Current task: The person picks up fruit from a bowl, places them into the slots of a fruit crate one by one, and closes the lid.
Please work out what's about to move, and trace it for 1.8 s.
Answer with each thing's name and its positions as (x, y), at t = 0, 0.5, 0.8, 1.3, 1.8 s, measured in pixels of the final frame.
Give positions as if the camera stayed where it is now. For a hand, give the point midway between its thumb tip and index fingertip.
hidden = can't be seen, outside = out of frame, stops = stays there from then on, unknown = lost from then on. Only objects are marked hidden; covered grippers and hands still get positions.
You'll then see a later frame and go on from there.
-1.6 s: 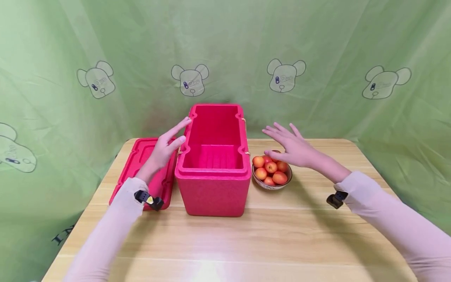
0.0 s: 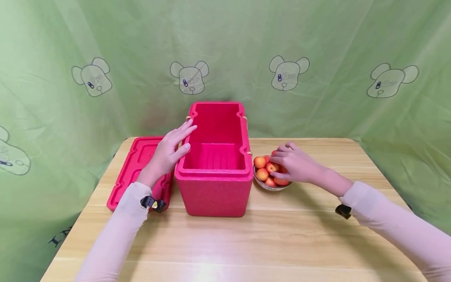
small red-orange fruit: (272, 167) (271, 166) (270, 157) (271, 128) (245, 99)
right hand: (281, 167) (280, 165) (279, 156) (281, 129) (254, 101)

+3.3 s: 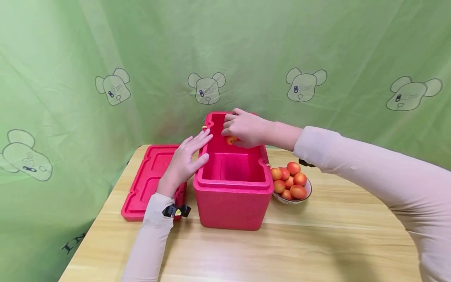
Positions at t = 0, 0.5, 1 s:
small red-orange fruit: (232, 140) (224, 158) (224, 158)

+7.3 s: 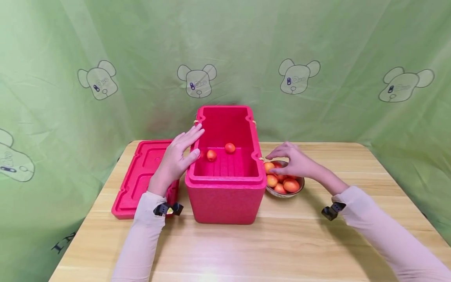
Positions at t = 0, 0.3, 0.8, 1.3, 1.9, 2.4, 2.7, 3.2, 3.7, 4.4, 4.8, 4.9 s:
small yellow-orange fruit: (268, 168) (268, 167) (268, 167) (271, 164) (274, 145) (269, 124) (258, 119) (235, 123) (224, 132) (224, 139) (213, 159) (213, 159)
right hand: (279, 166) (278, 167) (278, 167) (280, 165) (285, 146) (281, 125) (269, 119) (249, 123) (240, 131) (240, 138) stops

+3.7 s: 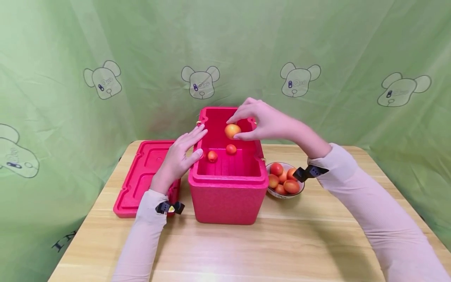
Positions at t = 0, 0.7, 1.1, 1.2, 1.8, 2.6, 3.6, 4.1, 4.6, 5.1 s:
small yellow-orange fruit: (233, 132) (232, 139) (227, 156) stops
small yellow-red fruit: (273, 181) (273, 181) (273, 181) (273, 181) (273, 181) (273, 181) (273, 179) (272, 179) (271, 174) (272, 154)
right hand: (243, 132) (242, 139) (242, 138) (243, 138) (263, 134) (282, 168) (280, 179) (280, 180) (279, 176) (282, 155)

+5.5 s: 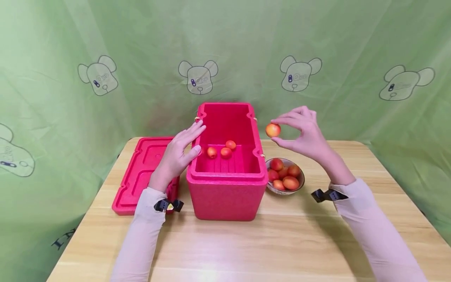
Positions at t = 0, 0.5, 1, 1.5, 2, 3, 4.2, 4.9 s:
small yellow-red fruit: (273, 130) (249, 116) (232, 123) (232, 127) (231, 131) (214, 170) stops
right hand: (283, 132) (260, 117) (243, 124) (243, 128) (243, 132) (251, 124) (291, 156) (287, 164)

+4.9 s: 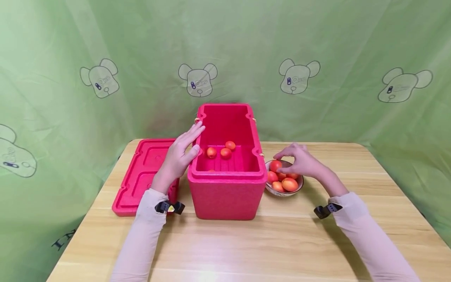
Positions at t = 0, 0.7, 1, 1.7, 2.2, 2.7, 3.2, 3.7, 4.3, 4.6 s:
small oval red fruit: (276, 166) (275, 166) (275, 166) (277, 146) (271, 129) (243, 129) (233, 138) (230, 142) hidden hidden
right hand: (286, 165) (285, 167) (285, 166) (288, 148) (282, 131) (255, 131) (246, 140) (244, 142) (246, 138) (255, 135)

